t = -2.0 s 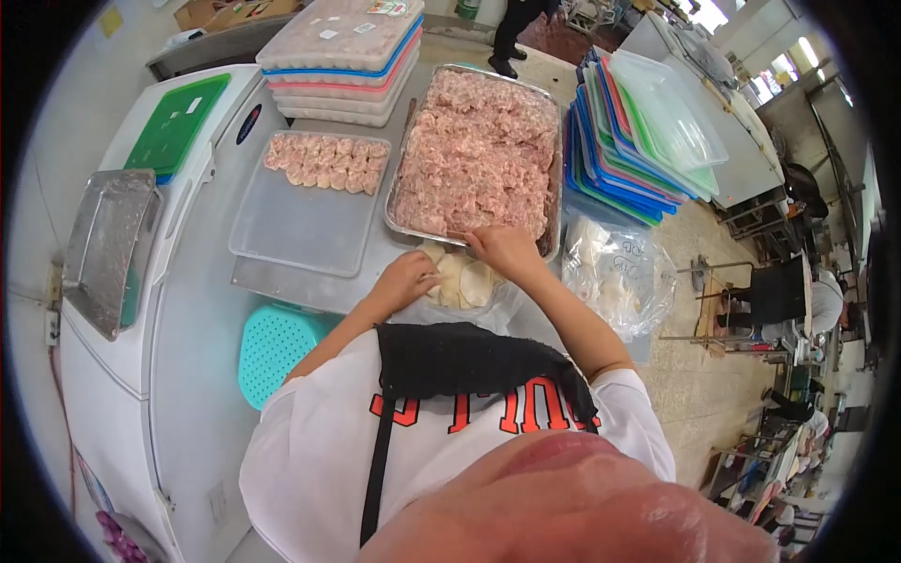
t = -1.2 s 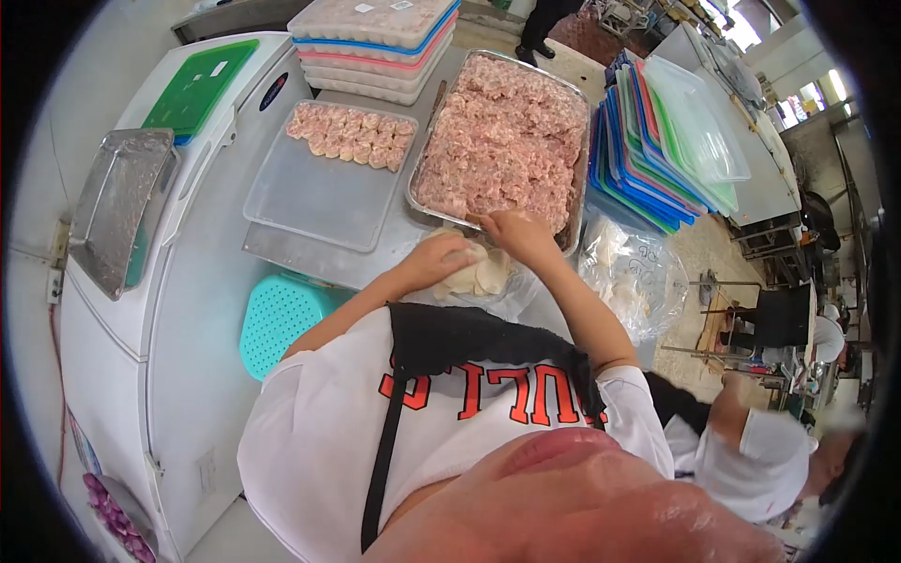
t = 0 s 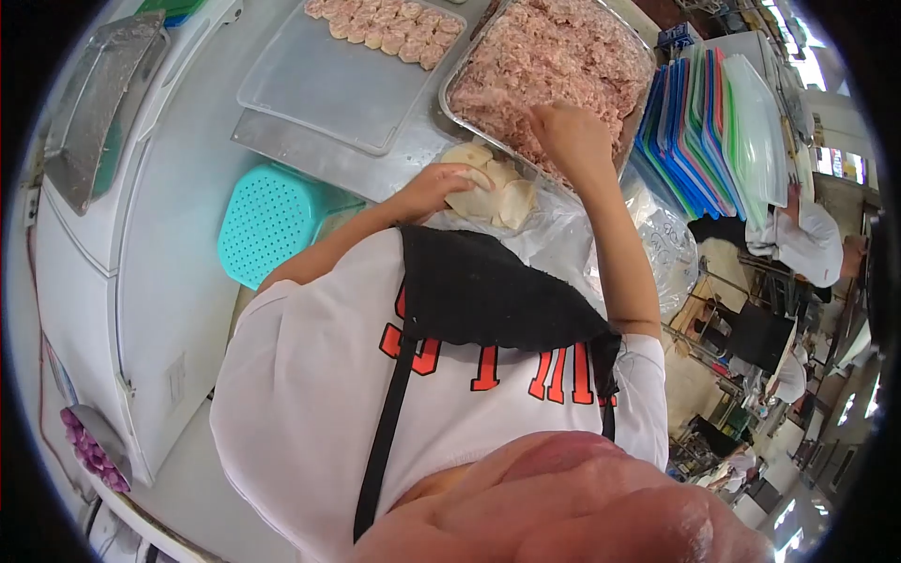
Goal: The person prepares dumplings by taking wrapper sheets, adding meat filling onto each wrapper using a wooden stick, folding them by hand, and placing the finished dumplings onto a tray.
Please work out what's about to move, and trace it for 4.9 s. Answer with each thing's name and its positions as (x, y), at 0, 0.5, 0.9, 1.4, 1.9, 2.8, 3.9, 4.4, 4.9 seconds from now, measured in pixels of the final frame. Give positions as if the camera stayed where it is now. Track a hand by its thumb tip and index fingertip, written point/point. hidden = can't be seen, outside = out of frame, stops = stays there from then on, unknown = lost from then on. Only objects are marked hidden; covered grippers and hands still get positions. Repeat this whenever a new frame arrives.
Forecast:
wooden stick: (524, 113) (508, 131) (531, 121) (540, 123) (551, 111) (576, 113) (571, 127) (577, 140) (559, 126)
round dumpling wrapper: (474, 179) (470, 168) (414, 80) (465, 83) (511, 80) (547, 82) (540, 95) (546, 111) (535, 92)
left hand: (474, 185)/(490, 177) (470, 151)/(482, 151) (401, 71)/(408, 59) (445, 64)/(463, 59) (482, 41)/(517, 57) (559, 127)/(571, 100) (556, 134)/(559, 101) (552, 148)/(562, 112) (544, 130)/(547, 97)
right hand: (539, 118)/(546, 121) (529, 133)/(529, 147) (536, 121)/(551, 126) (552, 131)/(541, 141) (576, 150)/(579, 138) (608, 163)/(603, 147) (604, 176)/(612, 161) (614, 188)/(617, 169) (588, 176)/(589, 157)

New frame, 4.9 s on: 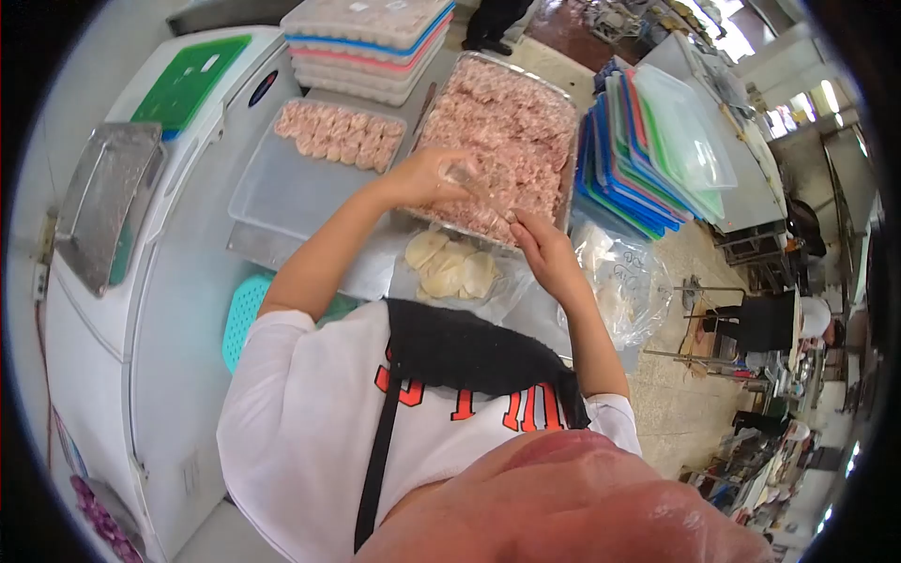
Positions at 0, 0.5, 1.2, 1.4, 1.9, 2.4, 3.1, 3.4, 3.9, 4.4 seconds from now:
wooden stick: (483, 194) (519, 193) (515, 192) (500, 193) (460, 177) (447, 213) (459, 212) (457, 221) (495, 185) (513, 163)
round dumpling wrapper: (456, 172) (284, 162) (292, 134) (300, 141) (292, 142) stops
round dumpling wrapper: hidden hidden hidden hidden (436, 246) (424, 244) (451, 252) (447, 251) (459, 196) (507, 161)
left hand: (470, 201)/(469, 173) (296, 171)/(280, 148) (298, 143)/(284, 116) (303, 144)/(298, 117) (434, 255)/(438, 242) (422, 239)/(424, 234) (439, 239)/(446, 243) (447, 245)/(456, 244) (451, 175)/(462, 169) (475, 123)/(511, 134)
right hand: (517, 228)/(516, 212) (527, 223)/(516, 227) (525, 221)/(513, 221) (517, 221)/(513, 219) (475, 185)/(493, 187) (460, 218)/(466, 221) (475, 214)/(482, 214) (471, 227)/(478, 230) (511, 193)/(506, 195) (527, 212)/(533, 193)

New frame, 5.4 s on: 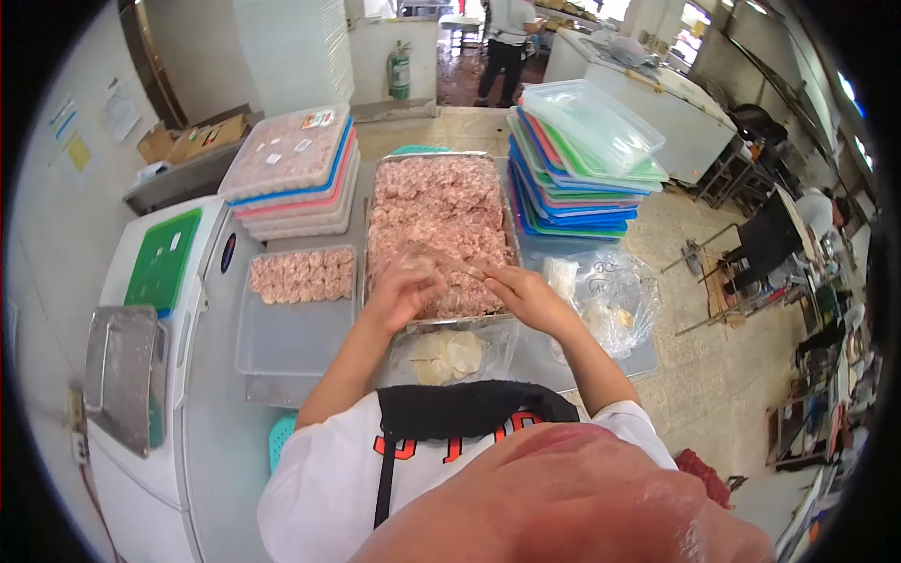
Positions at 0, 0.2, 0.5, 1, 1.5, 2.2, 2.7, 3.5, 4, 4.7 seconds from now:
wooden stick: (453, 262) (444, 286) (450, 286) (478, 280) (448, 275) (437, 285) (445, 293) (464, 284) (475, 253) (451, 272)
round dumpling wrapper: (415, 265) (419, 286) (418, 289) (411, 289) (425, 273) (412, 278) (418, 286) (425, 285) (411, 264) (397, 263)
left hand: (419, 271)/(426, 250) (444, 308)/(447, 271) (432, 303)/(429, 281) (432, 301)/(424, 258) (437, 292)/(431, 268) (437, 289)/(426, 260) (437, 300)/(430, 273) (446, 298)/(435, 280) (436, 283)/(415, 250) (418, 276)/(407, 249)
right hand: (490, 286)/(486, 270) (490, 302)/(487, 290) (490, 297)/(485, 285) (505, 293)/(501, 285) (482, 296)/(477, 283) (480, 300)/(478, 285) (483, 310)/(479, 298) (504, 292)/(504, 281) (505, 279)/(502, 269) (486, 286)/(487, 278)

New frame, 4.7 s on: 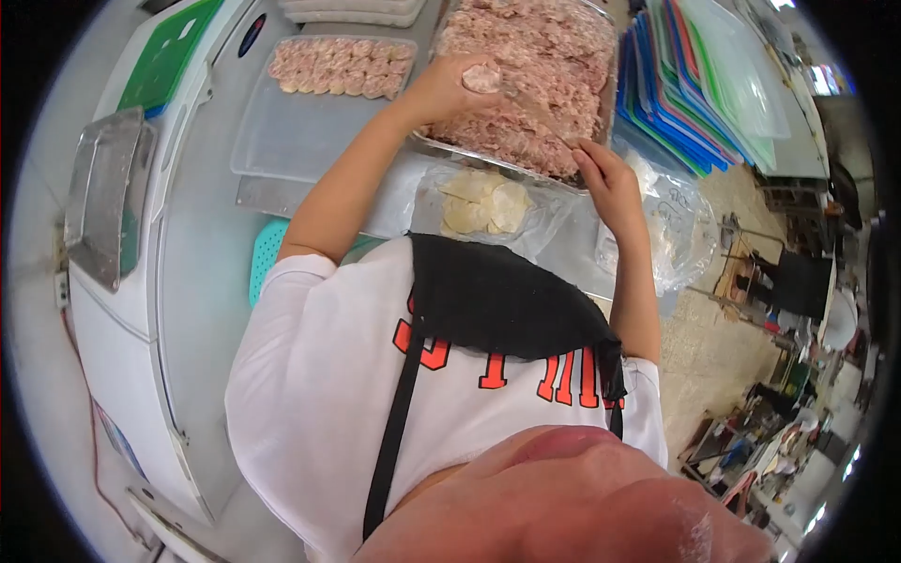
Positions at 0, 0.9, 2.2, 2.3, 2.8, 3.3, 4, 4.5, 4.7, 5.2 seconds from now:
wooden stick: (542, 117) (573, 115) (575, 123) (575, 116) (532, 165) (540, 166) (534, 126) (515, 109) (564, 101) (527, 141)
round dumpling wrapper: (481, 79) (273, 80) stops
round dumpling wrapper: hidden hidden hidden hidden (474, 181) (442, 176) (488, 101) (483, 78) (481, 70) (496, 120)
left hand: (501, 104)/(496, 67) (279, 85)/(264, 66) (396, 112)/(396, 90) (441, 160)/(445, 142) (470, 182)/(470, 180) (441, 160)/(460, 157) (450, 62)/(503, 72) (444, 37)/(488, 50) (468, 42)/(495, 45) (503, 146)/(515, 123)
right hand: (580, 154)/(580, 144) (582, 153)/(571, 152) (587, 135)/(589, 130) (585, 123)/(592, 121) (550, 166)/(557, 169) (562, 173)/(571, 173) (566, 153)/(567, 138) (548, 143)/(553, 131) (583, 129)/(580, 118) (561, 176)/(556, 162)

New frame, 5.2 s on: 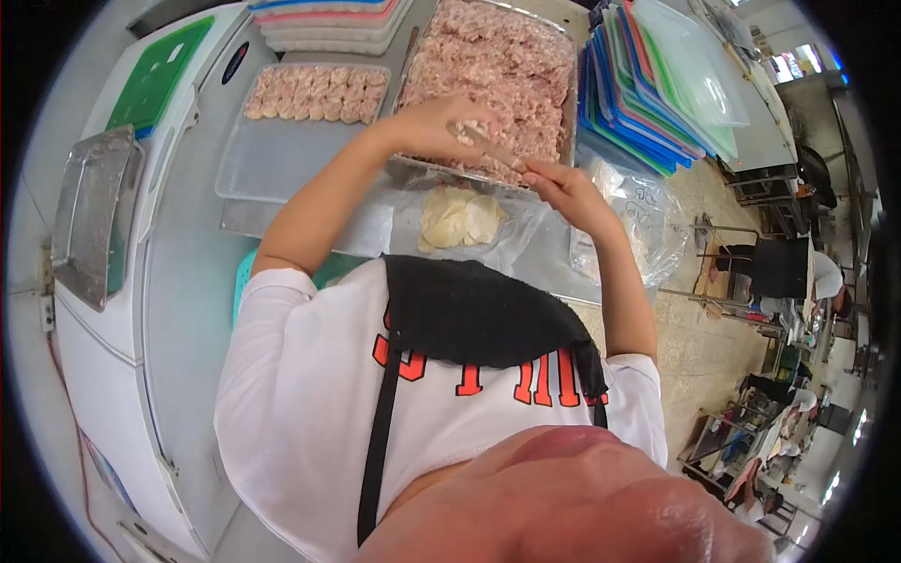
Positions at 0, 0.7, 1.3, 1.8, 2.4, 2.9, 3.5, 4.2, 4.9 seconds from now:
wooden stick: (496, 151) (531, 144) (520, 135) (546, 146) (530, 151) (544, 183) (490, 169) (494, 135) (499, 128)
round dumpling wrapper: (466, 131) (469, 130) (470, 121) (340, 123) (356, 126) stops
round dumpling wrapper: hidden hidden hidden hidden hidden hidden (451, 214) (450, 160) (438, 94)
left hand: (473, 155)/(484, 134) (483, 157)/(486, 122) (487, 145)/(483, 116) (345, 140)/(334, 111) (361, 140)/(359, 103) (345, 133)/(353, 101) (450, 226)/(447, 213) (445, 151)/(456, 150) (401, 65)/(447, 60)
right hand: (529, 179)/(523, 168) (560, 179)/(555, 165) (553, 167)/(552, 150) (568, 184)/(567, 173) (548, 181)/(544, 175) (575, 179)/(594, 186) (497, 176)/(518, 187) (514, 147)/(521, 174) (538, 157)/(541, 150)

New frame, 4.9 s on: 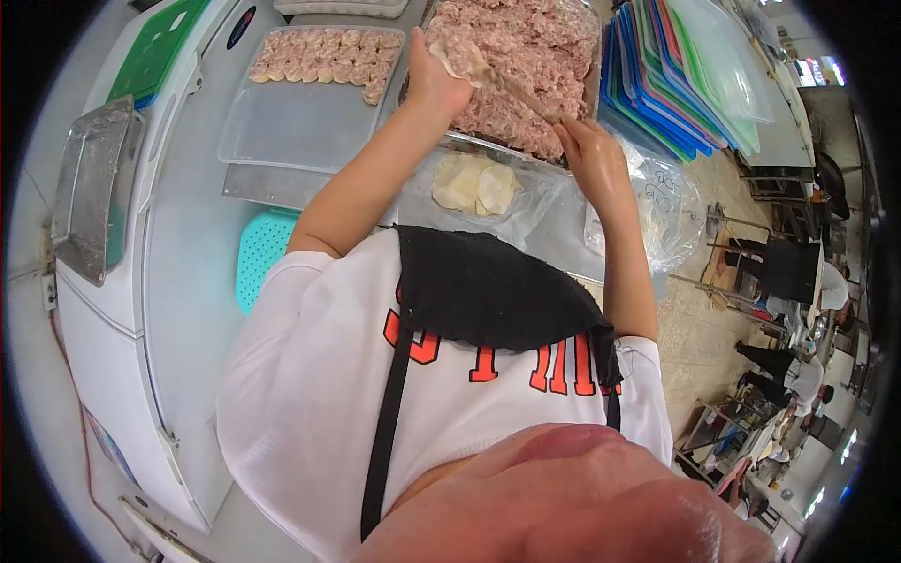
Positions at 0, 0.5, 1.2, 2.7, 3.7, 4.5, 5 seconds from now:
wooden stick: (521, 96) (513, 75) (520, 102) (505, 95) (541, 104) (549, 120) (518, 126)
round dumpling wrapper: (456, 58) (461, 40) (484, 77) (472, 69) (356, 86) stops
round dumpling wrapper: (496, 189) (496, 189) (496, 189) (496, 189) (496, 189) (501, 194) (487, 154)
left hand: (418, 26)/(467, 23) (437, 8)/(473, 13) (489, 105)/(500, 84) (479, 97)/(479, 63) (364, 95)/(352, 57) (499, 207)/(505, 193) (488, 145)/(489, 146)
right hand: (560, 129)/(563, 122) (557, 99)/(558, 94) (543, 121)/(540, 111) (542, 126)/(540, 114) (546, 130)/(539, 129) (559, 128)/(566, 131) (539, 135)/(544, 138)

